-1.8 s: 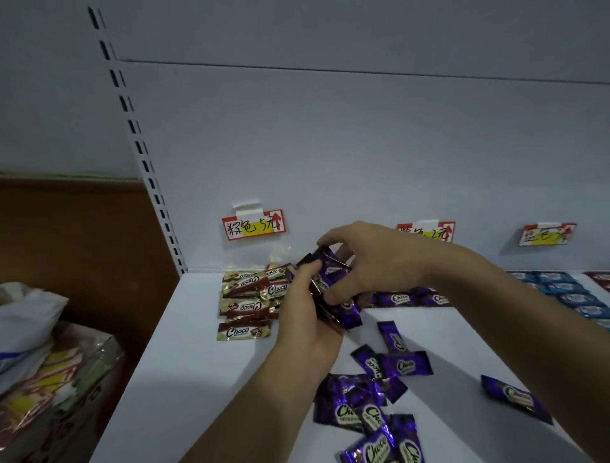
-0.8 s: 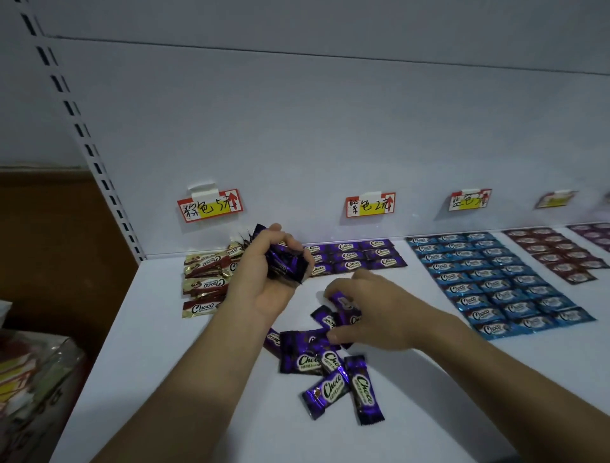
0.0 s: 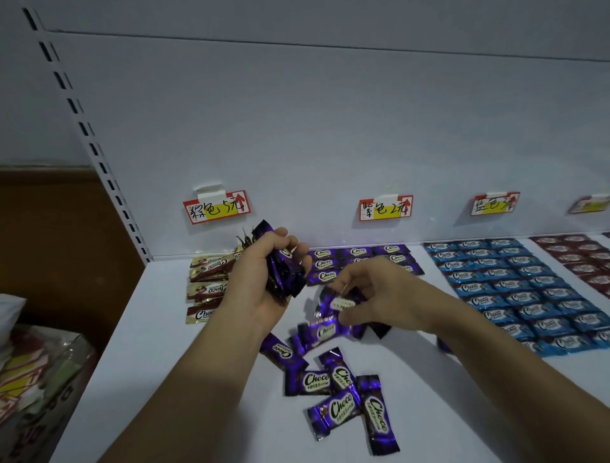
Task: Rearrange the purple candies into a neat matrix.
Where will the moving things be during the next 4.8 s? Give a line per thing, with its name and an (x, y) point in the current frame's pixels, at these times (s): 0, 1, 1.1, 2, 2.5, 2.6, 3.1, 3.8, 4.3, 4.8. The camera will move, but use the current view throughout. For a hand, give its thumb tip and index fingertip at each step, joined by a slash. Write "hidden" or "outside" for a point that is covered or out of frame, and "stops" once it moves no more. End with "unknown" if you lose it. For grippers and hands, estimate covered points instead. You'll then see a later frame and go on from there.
bunch of purple candies: (282, 263) (303, 270) (306, 271) (295, 266) (285, 262) (284, 262) (286, 261) (298, 268) (308, 261) (329, 295)
purple Choco candy: hidden hidden hidden (341, 322) (335, 304) (333, 299) (328, 291) (378, 288) stops
purple Choco candy: hidden hidden hidden hidden hidden hidden hidden (359, 253) (376, 292) (368, 286)
purple Choco candy: (340, 305) (336, 256) (340, 258) hidden hidden hidden hidden hidden hidden hidden
left hand: (294, 243)/(292, 231) (328, 245)/(313, 239) (335, 253)/(314, 237) (312, 246)/(301, 228) (299, 240)/(290, 227) (296, 238)/(287, 226) (299, 240)/(289, 228) (324, 250)/(310, 233) (323, 287)/(318, 273) (326, 315)/(324, 300)
right hand: (338, 320)/(333, 294) (326, 268)/(332, 245) (327, 275)/(337, 243) (358, 273)/(353, 270) (338, 310)/(333, 304) (338, 303)/(332, 298) (340, 292)/(329, 289) (360, 262)/(358, 237) (372, 291)/(379, 283) (380, 291)/(370, 287)

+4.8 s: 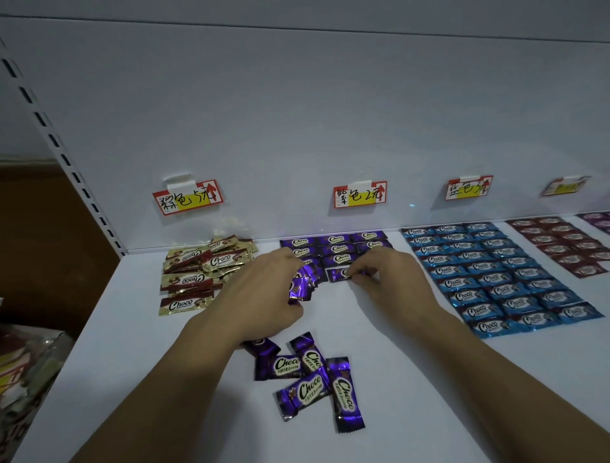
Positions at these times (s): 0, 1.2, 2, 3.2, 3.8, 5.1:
bunch of purple candies: (302, 283) (309, 278) (305, 278) (306, 275) (276, 255) (251, 251)
purple Choco candy: hidden (446, 347) (382, 303) (379, 268) hidden (384, 268)
purple Choco candy: hidden hidden hidden hidden (305, 243) (307, 302)
left hand: (299, 302)/(298, 287) (338, 262)/(329, 239) (328, 254)/(328, 250) (328, 255)/(328, 246) (288, 233)/(286, 215) (269, 215)/(269, 224)
right hand: (356, 277)/(345, 274) (410, 323)/(394, 308) (385, 290)/(377, 278) (397, 273)/(380, 263) (309, 245)/(313, 224) (314, 304)/(310, 300)

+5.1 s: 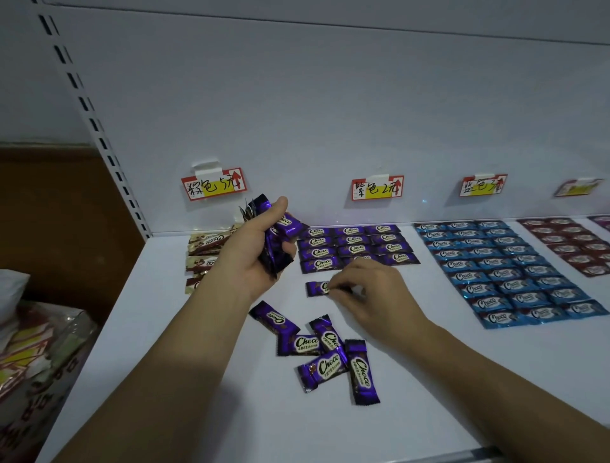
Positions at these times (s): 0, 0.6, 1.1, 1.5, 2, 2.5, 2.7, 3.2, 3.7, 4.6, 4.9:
bunch of purple candies: (274, 237) (281, 240) (299, 252) (289, 247) (313, 250) (325, 270) (326, 270) (334, 270) (345, 274) (335, 252) (342, 257)
purple Choco candy: hidden hidden (325, 254) (356, 254) (363, 261) (362, 275) (361, 274) hidden hidden (363, 272) (363, 272)
purple Choco candy: hidden hidden hidden hidden hidden hidden hidden hidden (368, 267) (394, 254) (410, 249)
left hand: (294, 202)/(292, 212) (302, 207)/(300, 221) (332, 229)/(325, 229) (320, 225)/(316, 231) (330, 260)/(320, 266) (329, 278)/(322, 277) (327, 276)/(321, 276) (330, 275)/(331, 272) (373, 285)/(365, 270) (356, 250)/(358, 248) (357, 262)/(357, 245)
right hand: (331, 290)/(327, 286) (329, 282)/(322, 277) (340, 258)/(348, 245) (364, 259)/(360, 248) (380, 267)/(375, 258) (376, 278)/(366, 274) (375, 276)/(364, 274) (361, 269)/(357, 257) (379, 262)/(379, 265) (397, 256)/(410, 246) (406, 250)/(415, 230)

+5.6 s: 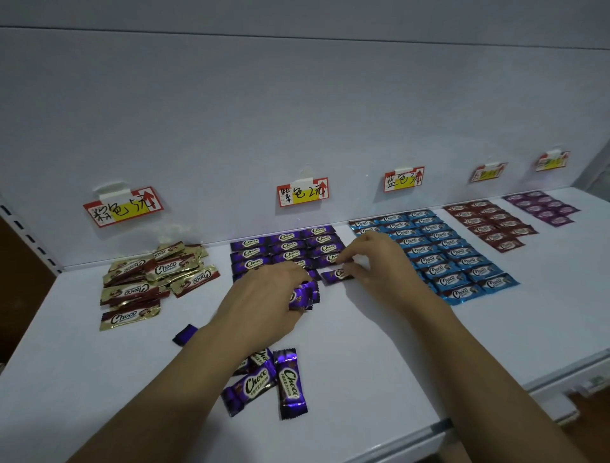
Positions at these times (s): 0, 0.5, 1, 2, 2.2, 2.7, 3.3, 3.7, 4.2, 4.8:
bunch of purple candies: (300, 297) (301, 297) (298, 292) (206, 255) (196, 253) (191, 258) (203, 258) (222, 267) (218, 272) (248, 287)
purple Choco candy: hidden hidden hidden (274, 262) (280, 261) (263, 308) (254, 304) (259, 303) stops
purple Choco candy: hidden hidden hidden hidden hidden hidden hidden (245, 259) (281, 259) (304, 292)
left hand: (303, 300)/(314, 271) (303, 299)/(310, 275) (299, 299)/(309, 275) (228, 234)/(226, 226) (208, 227)/(214, 226) (203, 229)/(206, 232) (211, 224)/(216, 224) (245, 242)/(239, 238) (242, 242)/(243, 250) (264, 299)/(258, 292)
right hand: (345, 264)/(337, 258) (343, 269)/(336, 268) (328, 259)/(325, 256) (284, 270)/(286, 250) (281, 271)/(280, 255) (271, 308)/(265, 302) (265, 306)/(258, 303) (264, 276)/(271, 265) (298, 261)/(293, 253) (319, 290)/(311, 286)

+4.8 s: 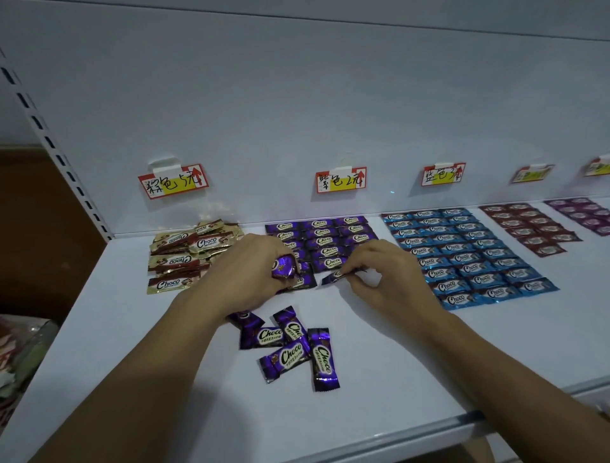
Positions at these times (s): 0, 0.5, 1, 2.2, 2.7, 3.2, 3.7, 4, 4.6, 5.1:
bunch of purple candies: (284, 267) (287, 275) (294, 262) (301, 258) (332, 294) (331, 294) (305, 260) (286, 270) (286, 333) (197, 289)
purple Choco candy: hidden hidden hidden (361, 242) (376, 274) stops
purple Choco candy: (323, 359) (323, 359) (323, 359) (323, 359) (323, 359) (323, 359) (323, 359) (323, 360) (331, 328) (296, 300)
left hand: (298, 280)/(292, 273) (301, 289)/(293, 280) (307, 271)/(305, 264) (316, 267)/(326, 251) (334, 302)/(351, 275) (334, 299)/(350, 275) (316, 269)/(317, 256) (300, 285)/(292, 278) (299, 374)/(293, 333) (221, 254)/(222, 258)
right hand: (352, 277)/(345, 272) (345, 281)/(337, 280) (308, 275)/(315, 256) (365, 253)/(368, 239) (380, 277)/(376, 272) (382, 269)/(375, 265) (317, 261)/(320, 242) (318, 339)/(311, 324) (329, 343)/(334, 335) (304, 307)/(295, 304)

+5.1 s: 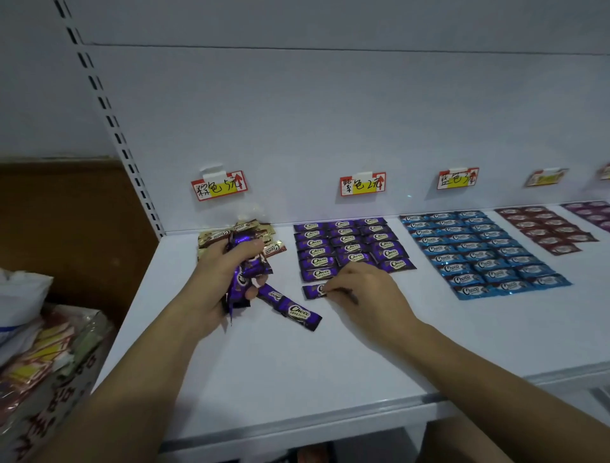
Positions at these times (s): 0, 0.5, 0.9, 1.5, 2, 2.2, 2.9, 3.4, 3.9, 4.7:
bunch of purple candies: (244, 272) (252, 268) (258, 288) (266, 298) (274, 301) (290, 298) (321, 286) (323, 277) (325, 256) (331, 260)
purple Choco candy: (300, 314) (298, 312) (303, 313) (368, 282) (363, 282) (363, 281) (363, 281) (363, 280) (368, 277) (368, 277)
purple Choco candy: (274, 297) (274, 297) (276, 303) (282, 311) (291, 305) hidden hidden hidden hidden hidden
purple Choco candy: hidden hidden hidden hidden hidden hidden hidden hidden (356, 232) (409, 255)
left hand: (264, 243)/(264, 248) (260, 282)/(274, 263) (275, 311)/(281, 284) (281, 315)/(283, 297) (294, 312)/(288, 297) (310, 312)/(304, 282) (321, 293)/(327, 283) (331, 282)/(338, 270) (349, 232)/(350, 208) (359, 242)/(358, 236)
right hand: (331, 293)/(323, 291) (291, 325)/(299, 310) (310, 317)/(305, 314) (376, 288)/(372, 282) (375, 293)/(366, 286) (375, 292)/(366, 284) (377, 292)/(367, 284) (375, 286)/(365, 278) (353, 244)/(356, 218) (416, 251)/(408, 243)

